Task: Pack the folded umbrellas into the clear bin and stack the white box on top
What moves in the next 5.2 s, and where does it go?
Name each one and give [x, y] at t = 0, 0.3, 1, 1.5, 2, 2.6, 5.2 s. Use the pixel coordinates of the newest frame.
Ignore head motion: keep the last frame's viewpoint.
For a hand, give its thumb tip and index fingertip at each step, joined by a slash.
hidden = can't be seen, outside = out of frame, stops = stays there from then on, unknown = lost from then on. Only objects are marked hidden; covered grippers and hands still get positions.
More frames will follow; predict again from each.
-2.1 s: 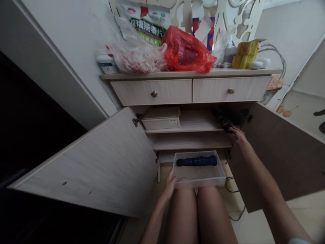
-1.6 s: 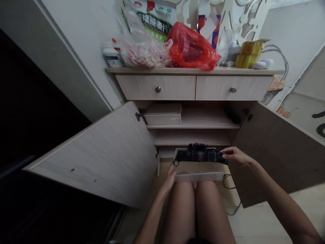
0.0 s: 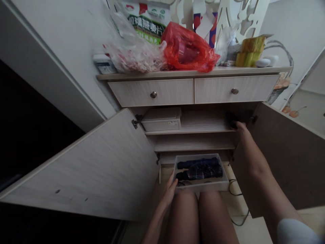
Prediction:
white box: [162, 120] [162, 120] [162, 120] [162, 120] [161, 119] [175, 123] [195, 124]
navy patterned folded umbrella: [232, 120] [220, 127] [198, 182] [200, 181] [200, 181] [200, 181] hidden
left hand: [178, 178]/[178, 169] [178, 178]/[177, 169] [176, 177]/[177, 170] [176, 176]/[177, 169] [171, 122]/[172, 117] [160, 118]/[159, 123] [175, 123]/[175, 126]
right hand: [229, 120]/[232, 119] [226, 134]/[228, 133] [217, 181]/[206, 177] [217, 166]/[211, 166] [219, 166]/[212, 165] [220, 166]/[213, 164] [218, 111]/[208, 114]

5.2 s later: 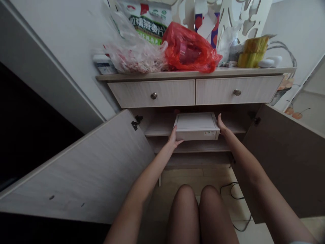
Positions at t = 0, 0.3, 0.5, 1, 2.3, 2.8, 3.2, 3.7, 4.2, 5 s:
white box: [197, 126] [197, 126] [197, 126] [195, 118] [195, 116] [195, 116] [195, 116] [195, 116] hidden hidden
left cabinet door: [94, 176] [94, 176] [94, 176] [94, 176] [94, 176] [97, 176] [111, 173] [154, 150] [165, 143] [165, 141]
right cabinet door: [285, 163] [285, 163] [285, 163] [285, 163] [285, 163] [270, 157] [258, 152] [241, 146] [229, 140] [227, 139]
left hand: [176, 125]/[176, 128] [180, 132]/[175, 131] [180, 136]/[178, 134] [181, 125]/[181, 125] [174, 162]/[175, 166] [73, 207]/[87, 198] [98, 202]/[95, 206] [160, 177]/[160, 174] [192, 142]/[190, 145] [193, 134]/[191, 133]
right hand: [220, 112]/[209, 115] [224, 121]/[216, 121] [214, 133]/[216, 131] [210, 120]/[212, 122] [230, 162]/[230, 160] unknown

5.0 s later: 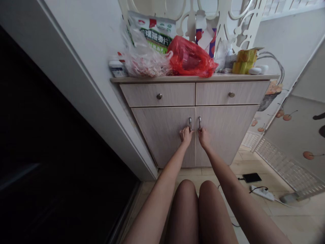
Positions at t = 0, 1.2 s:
left hand: [193, 131]/[191, 130] [183, 144]/[182, 134]
right hand: [200, 130]/[200, 131] [211, 145]/[211, 132]

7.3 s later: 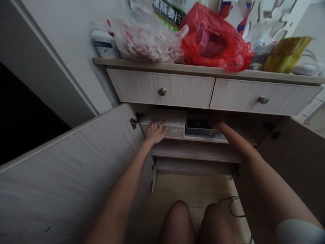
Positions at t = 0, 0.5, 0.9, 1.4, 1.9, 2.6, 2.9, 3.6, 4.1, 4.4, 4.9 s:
left cabinet door: [81, 180] [81, 180] [81, 180] [81, 180] [81, 180] [81, 180] [81, 180] [106, 181] [161, 159] [168, 151] [168, 146]
right cabinet door: [289, 176] [289, 176] [289, 176] [289, 176] [289, 176] [289, 176] [289, 176] [286, 187] [253, 164] [240, 157] [238, 151]
left hand: [167, 128]/[164, 122] [167, 128]/[164, 122] [167, 128]/[164, 122] [168, 128]/[163, 122] [168, 129]/[163, 122] [168, 128]/[164, 120] [143, 176]/[134, 152] outside/[30, 225] [175, 184]/[175, 177] [196, 152]/[196, 151] [200, 139]/[200, 139]

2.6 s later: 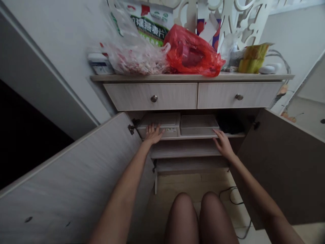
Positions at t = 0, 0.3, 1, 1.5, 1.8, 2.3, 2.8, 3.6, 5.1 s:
left cabinet door: [84, 186] [84, 186] [110, 183] [158, 158] [165, 151] [164, 146] [164, 145] [164, 150] [164, 150]
right cabinet door: [282, 169] [282, 169] [268, 168] [239, 153] [229, 149] [227, 144] [227, 143] [233, 150] [233, 150]
left hand: [163, 130]/[158, 124] [143, 170]/[134, 152] outside/[53, 219] [171, 173]/[171, 169] [188, 148]/[188, 147] [192, 136]/[192, 137] [192, 133]/[192, 133] [185, 140]/[186, 153] [190, 129]/[189, 140]

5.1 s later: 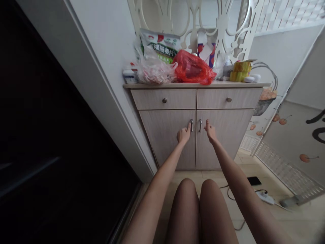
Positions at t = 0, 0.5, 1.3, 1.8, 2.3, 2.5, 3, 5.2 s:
clear plastic bin: [200, 124] [200, 124] [200, 124] [200, 124] [200, 124] [200, 124] [201, 124] [198, 171]
left cabinet door: [170, 139] [170, 138] [157, 151] [130, 160] [121, 156] stops
right cabinet door: [222, 139] [221, 138] [242, 152] [258, 154] [273, 156] stops
left hand: [190, 124]/[189, 133] [192, 128]/[192, 130] [154, 163]/[155, 165] [104, 179]/[105, 176] [168, 147]/[168, 144] [188, 129]/[189, 128] [187, 129]/[188, 130] [173, 170]/[177, 170]
right hand: [207, 120]/[204, 129] [200, 126]/[198, 129] [251, 165]/[247, 165] unknown

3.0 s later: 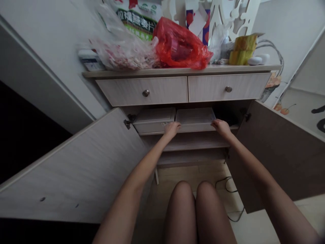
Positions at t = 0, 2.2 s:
clear plastic bin: [196, 121] [194, 177]
left hand: [179, 127]/[181, 128] [165, 179]/[170, 176]
right hand: [212, 125]/[212, 126] [223, 132]/[222, 129]

